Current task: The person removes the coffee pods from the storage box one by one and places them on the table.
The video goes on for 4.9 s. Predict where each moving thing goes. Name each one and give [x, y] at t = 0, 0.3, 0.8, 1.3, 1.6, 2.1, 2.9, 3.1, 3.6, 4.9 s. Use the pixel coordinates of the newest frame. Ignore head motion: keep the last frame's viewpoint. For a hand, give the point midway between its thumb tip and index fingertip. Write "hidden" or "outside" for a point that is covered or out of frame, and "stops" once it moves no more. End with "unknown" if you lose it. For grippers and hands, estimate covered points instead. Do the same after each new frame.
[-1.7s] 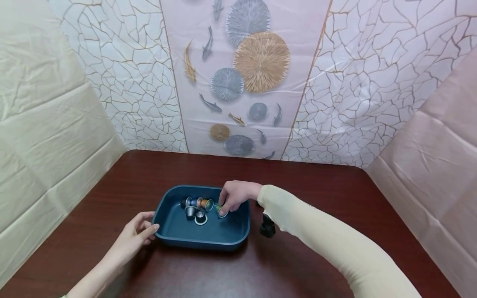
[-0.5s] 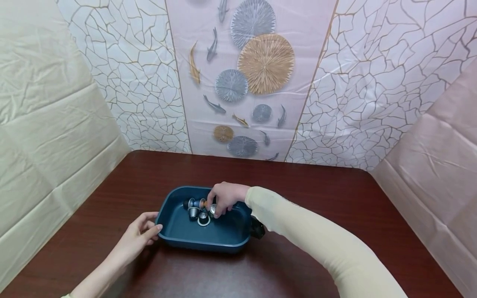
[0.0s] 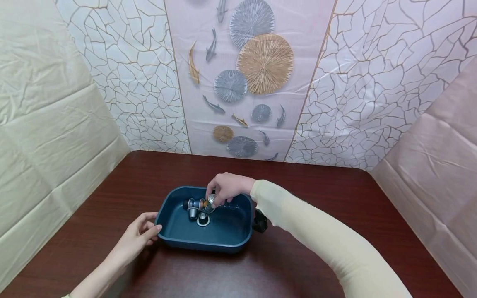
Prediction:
dark green coffee pod: [212, 199] [212, 197] [217, 192] [230, 188] [240, 186] [256, 193] [265, 210] [264, 211] [264, 213] [266, 216]
right hand: [215, 202] [214, 198] [221, 190] [233, 188] [242, 186] [259, 193] [269, 210] [268, 211] [269, 213] [269, 215]

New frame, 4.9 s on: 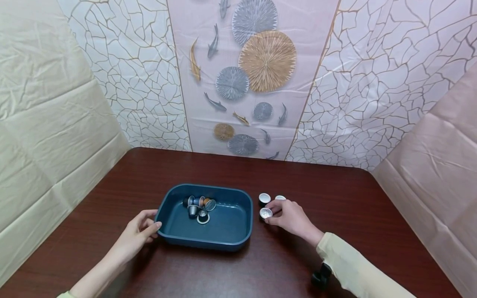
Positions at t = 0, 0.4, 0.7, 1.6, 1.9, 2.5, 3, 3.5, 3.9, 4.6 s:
right hand: [270, 214] [270, 214] [270, 213] [271, 211] [274, 211] [274, 208] [267, 203] [258, 197] [250, 190] [233, 182]

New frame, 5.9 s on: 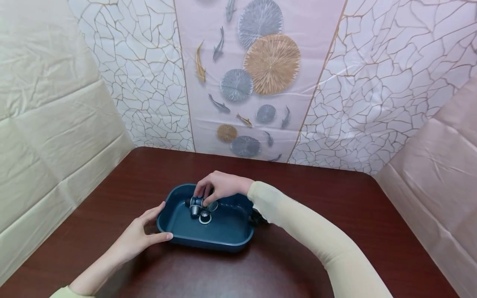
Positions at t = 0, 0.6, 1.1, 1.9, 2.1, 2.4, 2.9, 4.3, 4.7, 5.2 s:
gray metallic coffee pod: [205, 216] [205, 216] [205, 217] [202, 216] [200, 212] [201, 203] [204, 195] [219, 194] [225, 197] [235, 196]
right hand: [204, 200] [208, 209] [206, 216] [206, 215] [204, 211] [206, 203] [209, 195] [223, 193] [228, 195] [236, 195]

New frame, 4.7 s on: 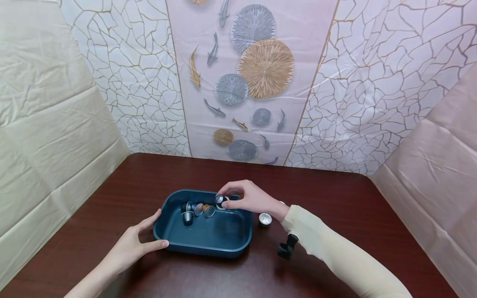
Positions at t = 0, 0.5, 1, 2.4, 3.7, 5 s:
gray metallic coffee pod: [221, 201] [231, 200] [242, 201] [279, 215] [282, 222] [282, 222]
right hand: [225, 200] [233, 199] [245, 199] [280, 214] [285, 222] [285, 222]

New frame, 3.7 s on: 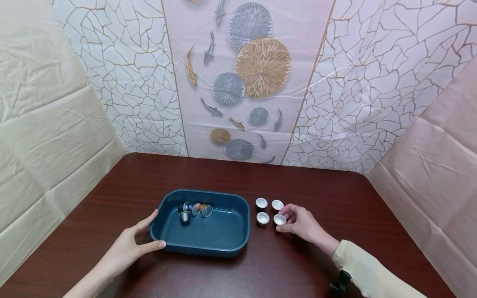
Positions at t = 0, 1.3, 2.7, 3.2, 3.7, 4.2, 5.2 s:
right hand: [282, 221] [282, 221] [280, 201] [260, 190] [237, 187] [217, 182] [192, 199]

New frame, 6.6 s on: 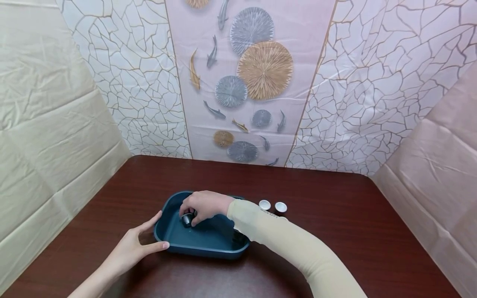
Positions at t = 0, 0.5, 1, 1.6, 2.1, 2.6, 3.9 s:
dark slate-blue coffee pod: [187, 220] [186, 217] [187, 204] [192, 201] [198, 198] [212, 196] [262, 209]
right hand: [191, 220] [190, 218] [192, 205] [196, 202] [203, 199] [216, 198] [262, 209]

